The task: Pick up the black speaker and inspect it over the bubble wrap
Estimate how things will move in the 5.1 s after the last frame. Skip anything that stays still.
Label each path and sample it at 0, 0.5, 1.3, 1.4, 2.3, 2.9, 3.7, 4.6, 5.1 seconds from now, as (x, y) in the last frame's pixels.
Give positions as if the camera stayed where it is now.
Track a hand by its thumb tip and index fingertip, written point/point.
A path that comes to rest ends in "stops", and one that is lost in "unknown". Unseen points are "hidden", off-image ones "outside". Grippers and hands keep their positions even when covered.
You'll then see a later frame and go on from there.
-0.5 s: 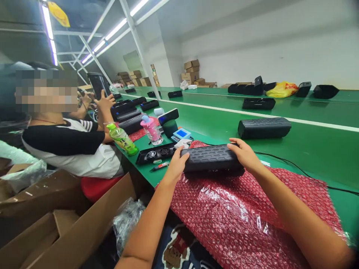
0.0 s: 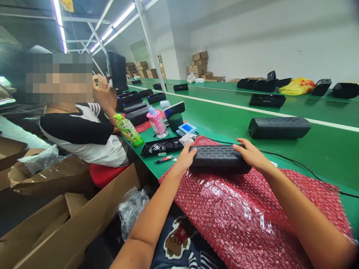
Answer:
black speaker shell: (218, 156) (217, 158) (214, 158) (215, 158) (218, 158) (214, 158) (214, 144) (277, 114) (266, 104)
left hand: (195, 149)/(195, 143) (196, 150)/(196, 144) (194, 149)/(192, 144) (194, 149)/(193, 144) (197, 150)/(197, 146) (197, 148)/(196, 145) (218, 146)/(219, 131) (284, 119)/(263, 101) (276, 123)/(262, 96)
right hand: (232, 146)/(234, 141) (232, 147)/(232, 150) (234, 144)/(230, 146) (234, 143)/(230, 146) (233, 146)/(232, 147) (208, 142)/(212, 138) (252, 134)/(244, 137) (278, 118)/(317, 95) (257, 133)/(305, 92)

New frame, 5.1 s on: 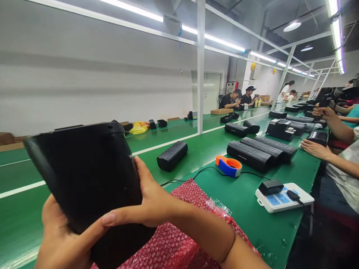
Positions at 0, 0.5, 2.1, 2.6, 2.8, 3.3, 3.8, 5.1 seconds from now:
black speaker shell: (95, 191) (104, 195) (130, 190) (129, 191) (129, 191) (129, 191) (129, 191) (144, 192)
left hand: (119, 204)/(87, 182) (122, 208)/(84, 185) (141, 202)/(102, 179) (138, 202)/(102, 179) (138, 202)/(103, 179) (138, 201)/(103, 179) (138, 203)/(103, 179) (155, 217)/(116, 171)
right hand: (106, 233)/(130, 155) (97, 229)/(120, 167) (144, 166)/(141, 171) (136, 168)/(144, 173) (136, 169)/(144, 173) (135, 169)/(143, 172) (134, 170)/(144, 172) (157, 155)/(163, 165)

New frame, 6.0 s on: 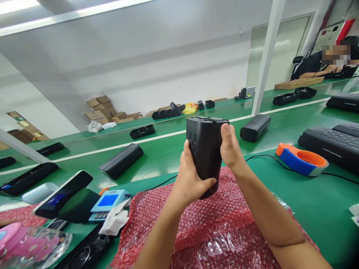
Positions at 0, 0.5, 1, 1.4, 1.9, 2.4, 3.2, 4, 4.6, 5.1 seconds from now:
black speaker shell: (205, 155) (205, 155) (204, 161) (194, 155) stops
left hand: (212, 177)/(186, 140) (204, 174)/(204, 150) (211, 178)/(183, 140) (199, 173)/(179, 138) (185, 149)/(183, 139) (184, 148)/(182, 141) (198, 161)/(183, 146) (197, 157)/(184, 146) stops
right hand: (229, 120)/(216, 131) (243, 115)/(211, 126) (222, 123)/(216, 135) (194, 150)/(206, 118) (197, 141)/(205, 120) (194, 150)/(203, 125) (195, 153)/(200, 133) stops

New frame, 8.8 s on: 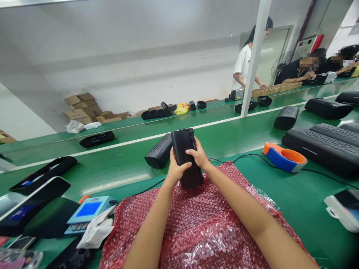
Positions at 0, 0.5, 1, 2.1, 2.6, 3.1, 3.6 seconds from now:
right hand: (186, 151)/(191, 135) (187, 151)/(191, 136) (186, 150)/(191, 136) (186, 150)/(191, 136) (187, 151)/(191, 137) (185, 147)/(193, 136) (195, 159)/(181, 148)

